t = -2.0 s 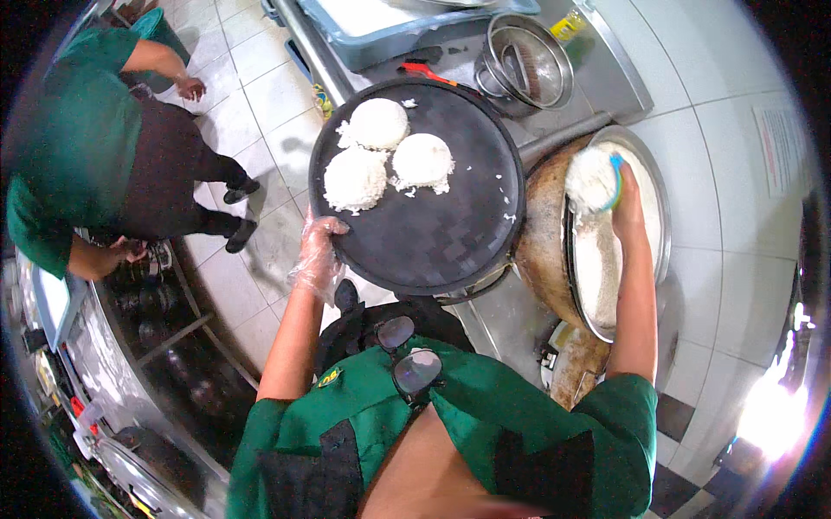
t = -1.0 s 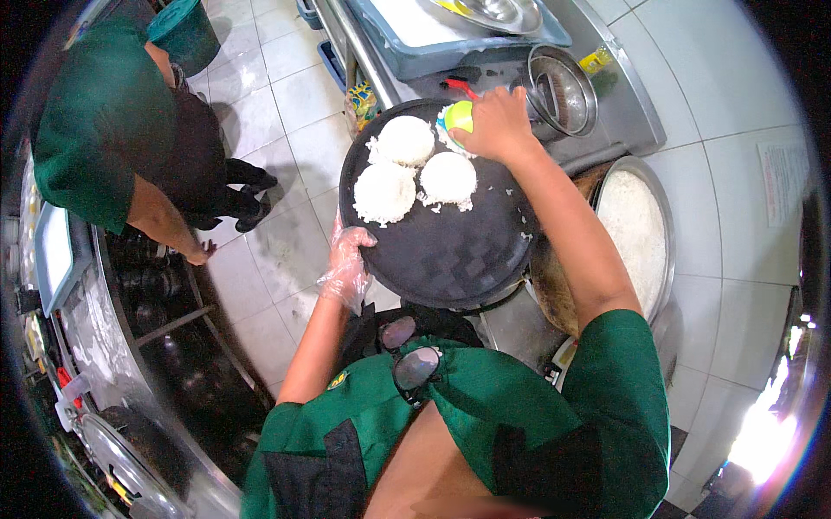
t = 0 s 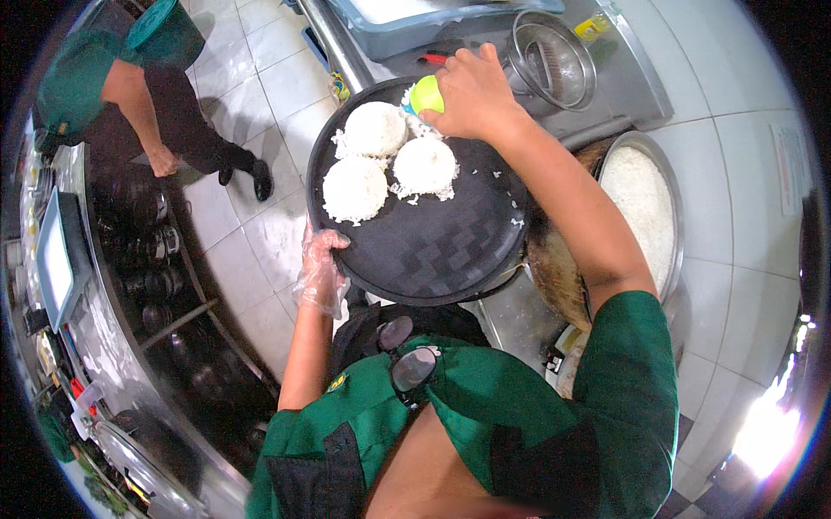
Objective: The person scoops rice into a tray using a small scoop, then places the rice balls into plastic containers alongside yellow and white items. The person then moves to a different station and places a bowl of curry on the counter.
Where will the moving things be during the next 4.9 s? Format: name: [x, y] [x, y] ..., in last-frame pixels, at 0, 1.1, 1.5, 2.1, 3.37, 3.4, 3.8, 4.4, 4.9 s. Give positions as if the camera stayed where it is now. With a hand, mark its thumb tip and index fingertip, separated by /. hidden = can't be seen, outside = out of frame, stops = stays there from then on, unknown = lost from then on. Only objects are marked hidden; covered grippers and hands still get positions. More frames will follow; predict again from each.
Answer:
small green and blue rice scoop: [426, 97] [629, 194] [606, 192] [613, 215] [478, 126] [477, 129] [478, 135] [479, 135] [511, 122]
left hand: [335, 238]/[324, 208] [303, 233]/[309, 243] [319, 237]/[318, 233] [325, 232]/[322, 216] [340, 236]/[333, 207] [340, 236]/[333, 207] [332, 237]/[326, 216] [326, 241]/[319, 214] [321, 239]/[321, 231]
right hand: [429, 112]/[454, 86] [624, 177]/[639, 186] [607, 168]/[609, 185] [636, 190]/[617, 191] [482, 155]/[505, 127] [482, 156]/[504, 128] [480, 132]/[501, 124] [493, 122]/[500, 122] [533, 102]/[537, 104]

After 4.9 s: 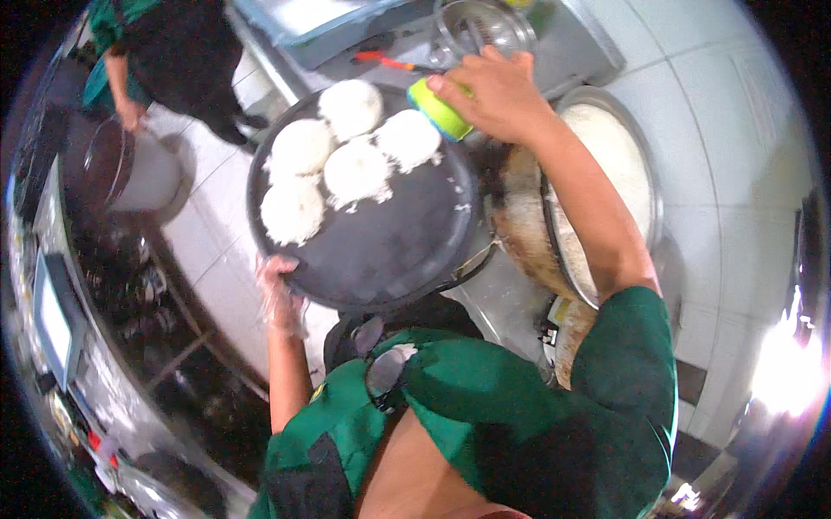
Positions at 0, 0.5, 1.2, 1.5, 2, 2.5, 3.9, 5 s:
small green and blue rice scoop: [440, 108] [621, 142] [570, 153] [569, 158] [570, 174] [454, 173] [424, 176] [439, 164]
left hand: [278, 259]/[278, 252] [266, 263]/[278, 272] [290, 261]/[285, 234] [292, 255]/[290, 235] [276, 250]/[283, 259] [283, 249]/[279, 241] [297, 253]/[296, 250] [296, 254]/[293, 254]
right hand: [457, 82]/[466, 82] [614, 129]/[637, 136] [577, 132]/[575, 139] [573, 138]/[570, 145] [584, 155]/[578, 154] [458, 187]/[475, 163] [418, 173]/[450, 144] [425, 184]/[453, 143]

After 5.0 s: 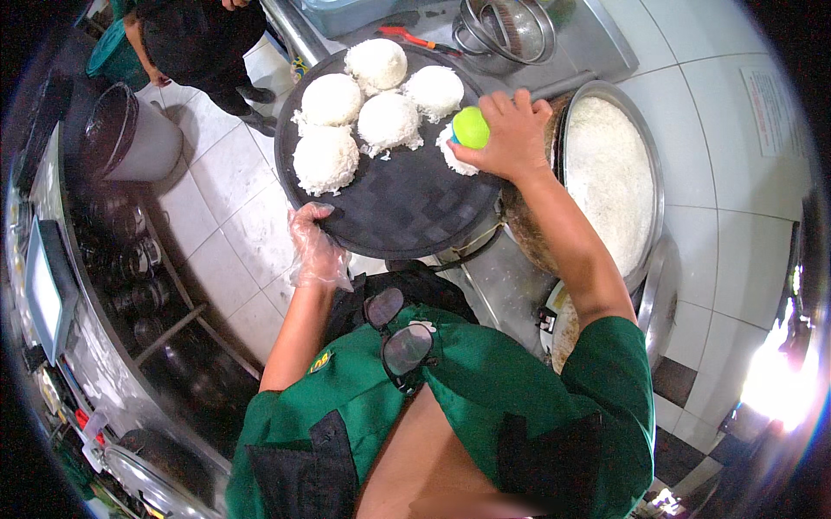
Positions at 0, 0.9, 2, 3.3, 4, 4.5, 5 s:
small green and blue rice scoop: [470, 128] [602, 163] [584, 167] [432, 168] [469, 147] [617, 164] [583, 169]
left hand: [320, 205]/[317, 206] [308, 220]/[310, 221] [317, 209]/[317, 212] [332, 189]/[330, 172] [336, 196]/[339, 193] [319, 211]/[320, 209] [322, 213]/[326, 214]
right hand: [455, 147]/[484, 110] [597, 136]/[611, 154] [596, 141]/[584, 141] [417, 183]/[438, 150] [462, 165]/[486, 126] [610, 144]/[632, 149] [577, 143]/[583, 157]

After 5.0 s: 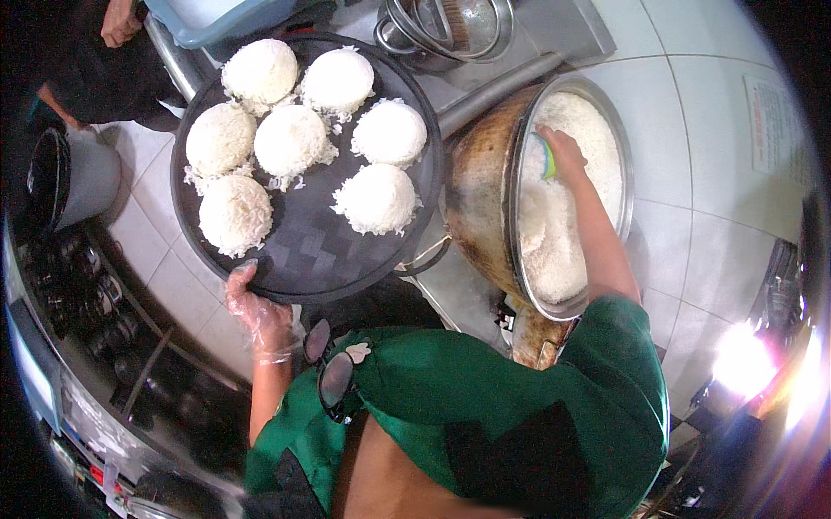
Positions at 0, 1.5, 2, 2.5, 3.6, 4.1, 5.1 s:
round black serving tray: [306, 167] [288, 182] [291, 175] [294, 177] [311, 155] [312, 155] [322, 149]
small green and blue rice scoop: [544, 157] [297, 204] [296, 194] [306, 194] [626, 144] [558, 141] [549, 156]
left hand: [245, 268]/[250, 268] [263, 255]/[263, 226] [269, 250]/[266, 219] [269, 249]/[273, 223] [246, 266]/[252, 266] [252, 277]/[248, 273] [268, 257]/[270, 246]
right hand: [537, 130]/[545, 141] [285, 172]/[306, 171] [288, 191]/[315, 165] [291, 213]/[317, 166] [621, 125]/[635, 139] [560, 120]/[565, 123] [560, 131]/[547, 130]

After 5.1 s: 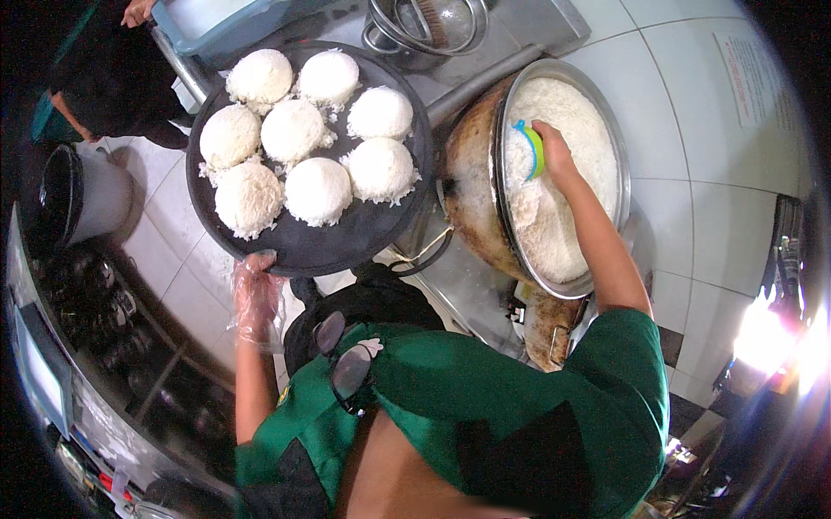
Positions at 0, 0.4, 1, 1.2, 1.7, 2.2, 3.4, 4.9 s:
round black serving tray: [309, 158] [312, 157] [316, 149] [318, 150] [376, 129] [476, 246] [494, 509] outside
small green and blue rice scoop: [530, 151] [543, 149] [619, 149] [612, 215] [498, 378] [365, 478] outside outside
left hand: [264, 257]/[266, 247] [267, 249]/[272, 244] [273, 240]/[269, 237] [267, 239]/[261, 241] [209, 234]/[204, 218] [292, 222]/[302, 196] [513, 480]/[510, 478] outside
right hand: [536, 124]/[526, 126] [554, 121]/[535, 122] [640, 161]/[608, 133] [632, 223]/[606, 192] [511, 388]/[513, 368] [375, 494]/[392, 482] outside outside

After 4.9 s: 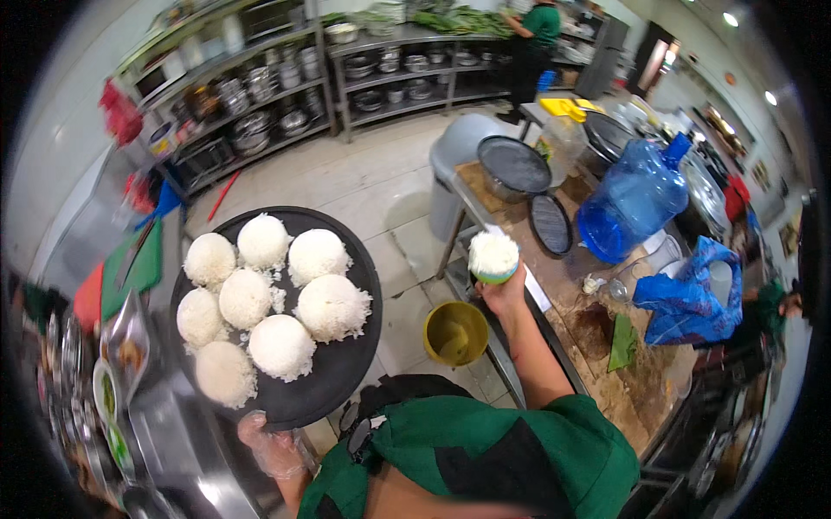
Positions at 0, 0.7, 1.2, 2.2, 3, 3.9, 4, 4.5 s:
round black serving tray: [277, 315] [346, 90] [406, 49] [502, 51] [556, 89] stops
small green and blue rice scoop: [493, 262] [443, 143] [497, 132] [548, 110] [571, 116] [576, 105] [581, 97] [577, 68]
left hand: [269, 425]/[266, 416] [291, 128]/[293, 129] [360, 66]/[363, 65] [470, 52]/[472, 52] [533, 80]/[534, 80] [526, 72]/[528, 79] [520, 69]/[521, 75] [536, 64]/[535, 71]
right hand: [518, 252]/[495, 245] [461, 138]/[447, 132] [512, 131]/[504, 126] [556, 110]/[555, 108] [580, 117]/[581, 115] [581, 106]/[582, 105] [584, 98]/[585, 97] [581, 70]/[584, 69]

